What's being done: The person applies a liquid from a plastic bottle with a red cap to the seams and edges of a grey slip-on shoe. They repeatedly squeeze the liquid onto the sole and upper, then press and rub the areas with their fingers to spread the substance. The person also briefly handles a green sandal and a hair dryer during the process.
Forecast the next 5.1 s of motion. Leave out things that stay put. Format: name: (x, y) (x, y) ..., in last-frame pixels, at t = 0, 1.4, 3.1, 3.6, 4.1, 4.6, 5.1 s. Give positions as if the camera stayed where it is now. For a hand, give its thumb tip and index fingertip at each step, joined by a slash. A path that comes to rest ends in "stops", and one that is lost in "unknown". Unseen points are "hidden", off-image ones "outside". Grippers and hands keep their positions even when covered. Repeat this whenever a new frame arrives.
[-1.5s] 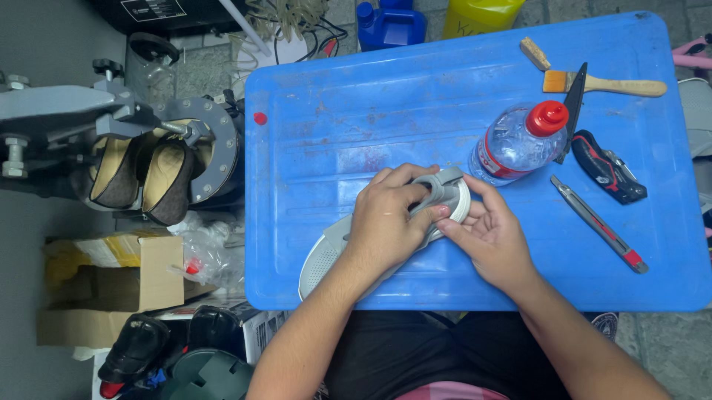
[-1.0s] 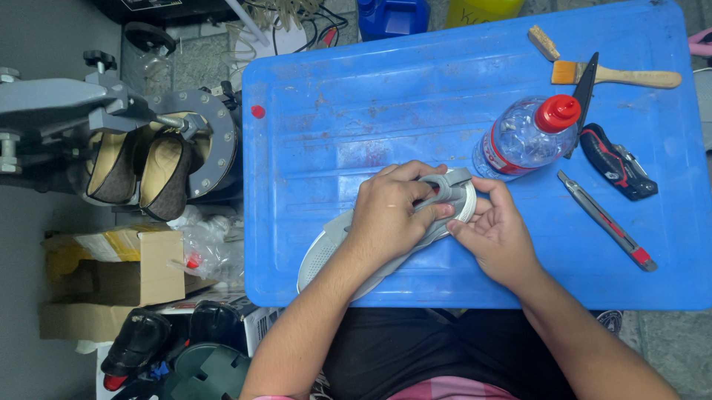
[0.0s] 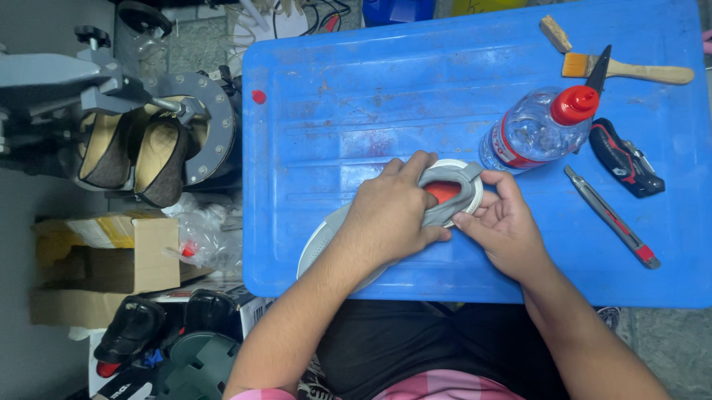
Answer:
grey slip-on shoe: (339, 231) (352, 226) (322, 234) stops
plastic bottle with red cap: (534, 131) (532, 125) hidden hidden hidden (420, 261) (420, 261)
green sandal: hidden (396, 189) (396, 189) (275, 296) (224, 353) (313, 284) (529, 239)
left hand: (444, 241)/(431, 207) (482, 182)/(430, 174) (264, 349)/(266, 343) (298, 303)/(286, 305) (255, 359)/(248, 356) outside outside/(442, 333)
right hand: (461, 219)/(472, 178) (499, 161)/(558, 88) unknown

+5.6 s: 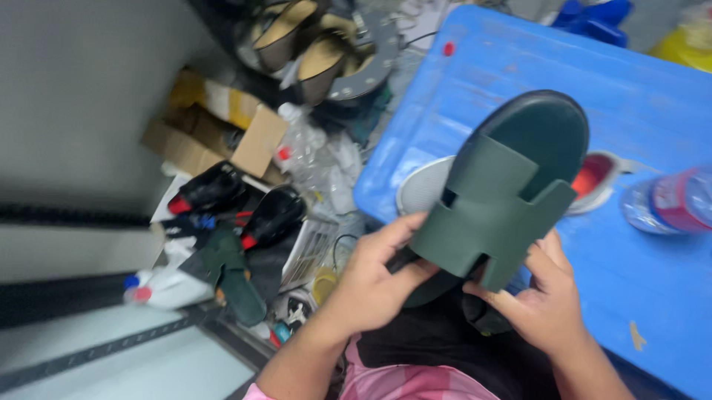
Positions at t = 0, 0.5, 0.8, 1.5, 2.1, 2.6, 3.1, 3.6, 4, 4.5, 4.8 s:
grey slip-on shoe: (428, 187) (428, 187) (428, 187) (428, 187) (428, 187) (428, 187) (428, 187) (443, 185) (439, 188) (441, 195) (437, 206)
plastic bottle with red cap: (673, 203) (673, 203) (673, 203) (673, 203) (673, 203) (673, 203) (673, 203) outside outside outside outside
green sandal: (501, 200) (254, 242) (254, 238) (241, 248) (251, 246) (251, 245) (227, 251) stops
left hand: (431, 265)/(431, 217) (237, 252)/(248, 255) (240, 247)/(233, 249) (227, 265)/(207, 269) (229, 260)/(226, 267) (247, 275)/(225, 281) (334, 234)/(324, 229) (599, 200)/(569, 181) (595, 196)/(570, 190) (591, 213)/(566, 205) (600, 209)/(560, 199)
right hand: (483, 277)/(496, 247) (334, 287)/(329, 269) (328, 288)/(326, 274) (312, 286)/(311, 277) (312, 285)/(313, 275) (313, 280)/(313, 274) (477, 299)/(489, 294) (663, 211)/outside (628, 256)/outside (630, 261)/(665, 202) (625, 258)/(679, 198)

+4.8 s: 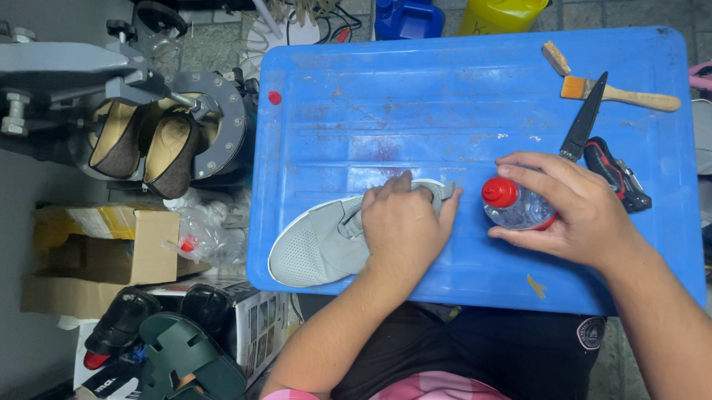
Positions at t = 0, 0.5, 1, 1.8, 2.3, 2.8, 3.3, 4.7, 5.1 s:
grey slip-on shoe: (343, 233) (340, 227) (342, 228) (341, 230) (335, 229) (333, 229) (331, 231) (331, 225) (315, 229)
plastic bottle with red cap: (521, 203) (509, 203) (500, 205) (503, 206) (521, 147) stops
left hand: (458, 195)/(426, 196) (435, 191)/(429, 184) (441, 196)/(429, 190) (438, 197)/(426, 196) (443, 189)/(421, 199) (455, 215)/(430, 199) (450, 226)/(422, 205) (449, 243)/(426, 211) (431, 243)/(423, 218)
right hand: (493, 236)/(504, 169) (491, 236)/(491, 184) (489, 238)/(484, 188) (493, 239)/(486, 186) (495, 180)/(554, 117) (496, 229)/(525, 197) (430, 242)/(434, 177) (438, 233)/(437, 172) (440, 232)/(428, 170)

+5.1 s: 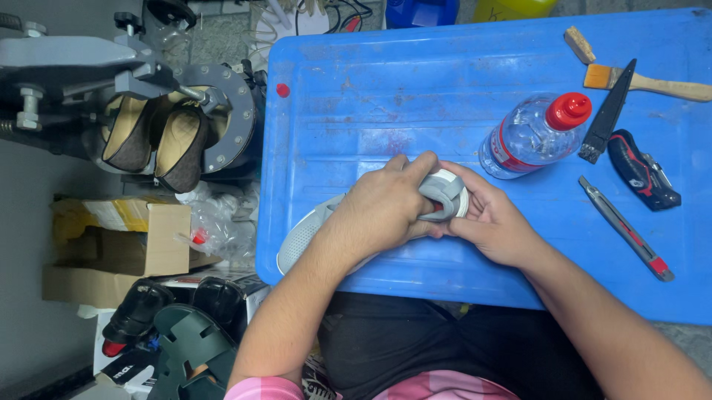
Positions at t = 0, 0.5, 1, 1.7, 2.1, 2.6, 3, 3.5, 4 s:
grey slip-on shoe: (323, 224) (356, 247) (306, 231) (314, 219) (360, 239) (354, 235) (313, 221) (337, 205) (336, 200)
left hand: (439, 240)/(430, 214) (428, 229)/(424, 204) (427, 233)/(423, 211) (426, 250)/(407, 214) (425, 233)/(408, 209) (421, 235)/(407, 211) (441, 230)/(421, 195) (458, 219)/(423, 211) (445, 228)/(410, 223)
right hand: (449, 228)/(437, 164) (446, 229)/(434, 163) (441, 231)/(430, 170) (433, 231)/(417, 181) (442, 227)/(427, 171) (443, 237)/(424, 192) (451, 215)/(440, 167) (437, 220)/(433, 166) (441, 222)/(430, 172)

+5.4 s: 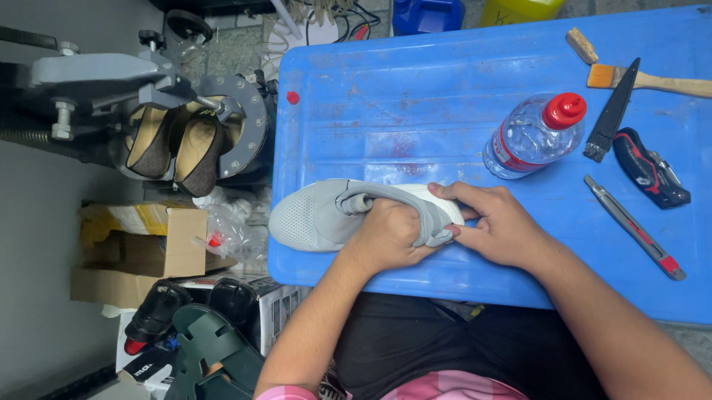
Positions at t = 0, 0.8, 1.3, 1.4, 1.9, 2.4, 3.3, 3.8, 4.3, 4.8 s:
grey slip-on shoe: (350, 211) (362, 197) (364, 156) (364, 163) (358, 162) (355, 164) (359, 154) stops
plastic bottle with red cap: (533, 136) (533, 136) (533, 136) (533, 136) (534, 139) (502, 193) (490, 192) (491, 201) (490, 188) (488, 185)
left hand: (450, 239)/(437, 228) (448, 252)/(431, 234) (420, 253)/(403, 225) (429, 251)/(398, 226) (411, 205)/(390, 202) (410, 207)/(386, 215) (427, 189)/(405, 197) stops
right hand: (448, 231)/(432, 189) (454, 252)/(440, 189) (503, 222)/(521, 208) (531, 195)/(571, 175) (508, 178)/(554, 100) (497, 224)/(488, 160) (507, 227)/(465, 178) (510, 235)/(462, 186) (506, 224)/(465, 175) (506, 219)/(459, 171)

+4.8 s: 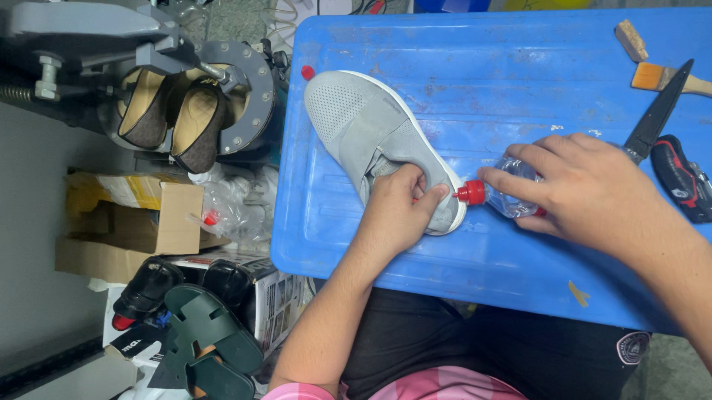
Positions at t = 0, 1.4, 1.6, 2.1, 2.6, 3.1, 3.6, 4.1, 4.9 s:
grey slip-on shoe: (378, 142) (361, 136) (404, 143) (397, 140) (388, 135) (374, 144) (374, 145) (354, 155) (296, 172)
white shoe sole: hidden (417, 129) (467, 137) (462, 128) (455, 120) (441, 118) (440, 115) (409, 123) (538, 153)
plastic bottle with red cap: (512, 188) (589, 130) stops
left hand: (447, 189)/(422, 194) (404, 238)/(399, 206) (411, 256)/(412, 227) (418, 204)/(415, 185) (420, 201)/(419, 185) (408, 195)/(406, 180) (408, 196)/(403, 180) (393, 191)/(385, 175) (304, 188)/(322, 158)
right hand: (526, 225)/(483, 171) (516, 233)/(553, 181) (476, 191)/(458, 144) (448, 175)/(435, 147) (435, 187)/(421, 158) (432, 216)/(424, 163) (431, 216)/(426, 162) (427, 224)/(414, 175) (436, 224)/(427, 176)

